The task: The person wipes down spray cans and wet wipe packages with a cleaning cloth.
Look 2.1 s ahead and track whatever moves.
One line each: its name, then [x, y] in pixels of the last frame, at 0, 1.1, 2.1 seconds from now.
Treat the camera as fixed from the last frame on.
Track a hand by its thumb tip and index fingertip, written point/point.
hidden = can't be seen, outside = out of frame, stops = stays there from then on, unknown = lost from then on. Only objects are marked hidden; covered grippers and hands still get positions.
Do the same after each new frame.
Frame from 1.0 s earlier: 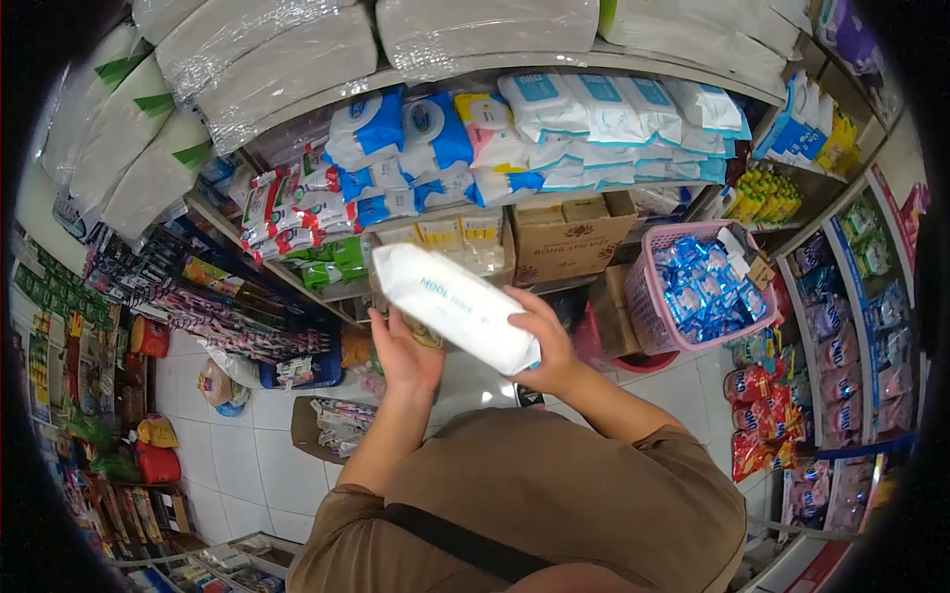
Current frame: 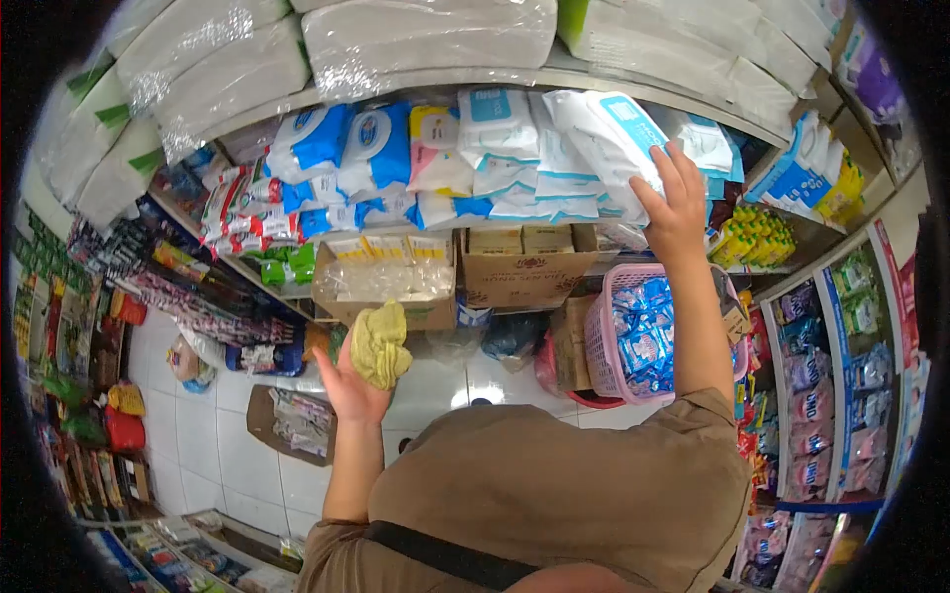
yellow cleaning cloth: [382, 344] [394, 346] [308, 458]
left hand: [311, 346]/[366, 313] [342, 338]/[385, 316] [292, 467]/[294, 436]
right hand: [652, 193]/[637, 177] [623, 152]/[630, 101] [326, 475]/[282, 447]

